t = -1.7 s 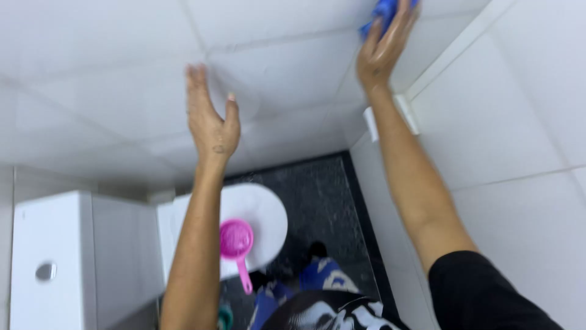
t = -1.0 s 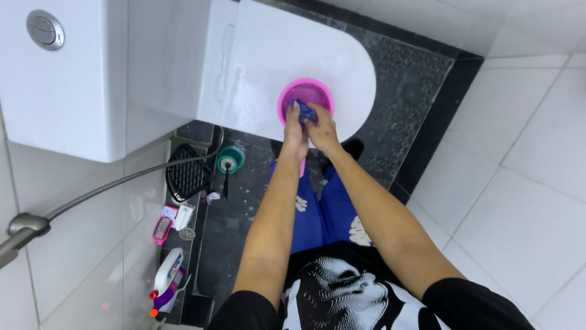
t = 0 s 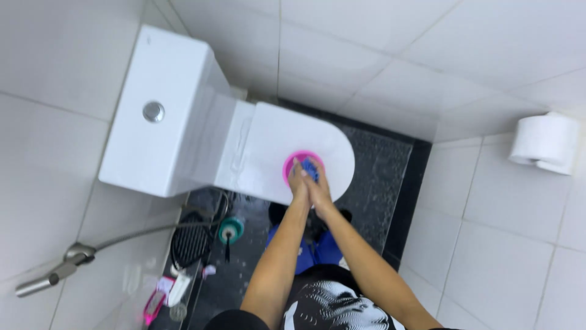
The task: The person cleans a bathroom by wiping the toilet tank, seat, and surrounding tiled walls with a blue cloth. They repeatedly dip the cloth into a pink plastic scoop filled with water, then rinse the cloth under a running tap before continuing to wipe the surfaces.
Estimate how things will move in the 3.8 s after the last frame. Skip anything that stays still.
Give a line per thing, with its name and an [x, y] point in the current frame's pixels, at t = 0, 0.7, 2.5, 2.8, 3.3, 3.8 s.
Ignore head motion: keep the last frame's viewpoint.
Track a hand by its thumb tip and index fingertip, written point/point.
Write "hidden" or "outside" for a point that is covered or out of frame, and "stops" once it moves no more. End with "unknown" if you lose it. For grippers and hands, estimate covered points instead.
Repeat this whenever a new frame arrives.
blue cloth: [309, 170] outside hidden [445, 109] [307, 181] [296, 169]
left hand: [295, 162]/[307, 162] [309, 49]/[295, 31] outside [431, 107]/[436, 103] [303, 173]/[300, 172] [296, 173]/[296, 173]
right hand: [304, 172]/[309, 160] outside unknown

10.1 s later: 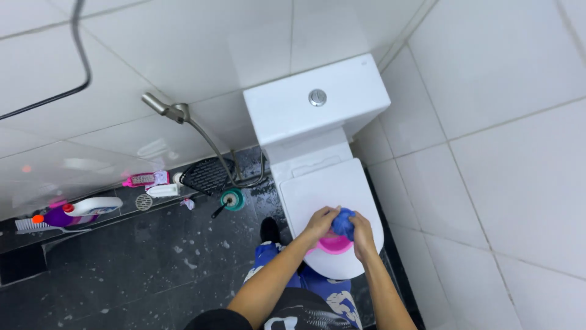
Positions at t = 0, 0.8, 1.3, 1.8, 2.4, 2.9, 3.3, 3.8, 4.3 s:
blue cloth: [343, 223] hidden hidden hidden [142, 52] outside [309, 149] [333, 230] hidden
left hand: [339, 209]/[339, 215] [250, 80]/[230, 34] [211, 168]/[204, 154] [216, 172]/[213, 163] [181, 108]/[155, 87] [204, 103]/[179, 84] [274, 167]/[276, 157] [334, 228]/[335, 229] [341, 223]/[340, 220]

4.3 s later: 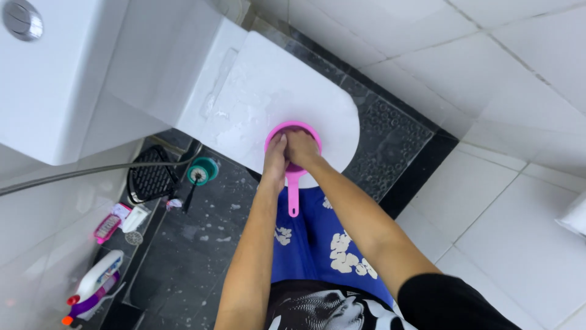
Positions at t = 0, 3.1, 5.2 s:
left hand: [283, 138]/[284, 131] outside [491, 80]/[496, 70]
right hand: [287, 152]/[288, 149] outside unknown

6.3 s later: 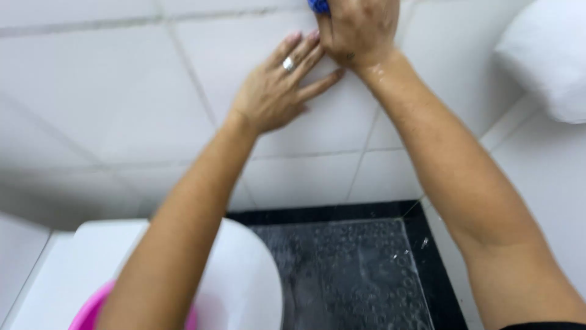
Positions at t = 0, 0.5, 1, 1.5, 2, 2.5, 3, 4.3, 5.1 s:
blue cloth: hidden [216, 112] [165, 220] [137, 312] [82, 208] [38, 51] outside hidden [175, 318]

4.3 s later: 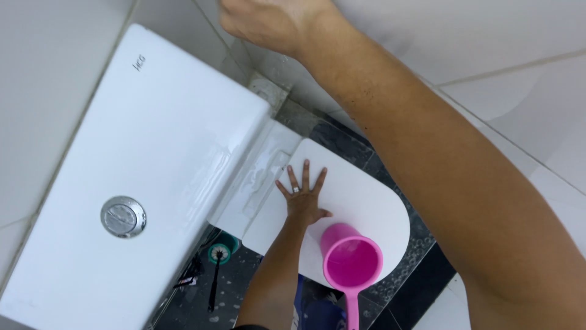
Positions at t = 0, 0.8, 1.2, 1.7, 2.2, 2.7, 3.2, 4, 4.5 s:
blue cloth: hidden [343, 250] [336, 249] [335, 254] [355, 235] [209, 78] [207, 59] [267, 86] [303, 138]
left hand: [332, 219]/[325, 169] [337, 216]/[330, 167] [331, 213]/[327, 164] [329, 212]/[324, 163] [328, 208]/[300, 161] [325, 216]/[301, 166] [326, 213]/[303, 165] [328, 214]/[306, 165] [330, 214]/[308, 164]

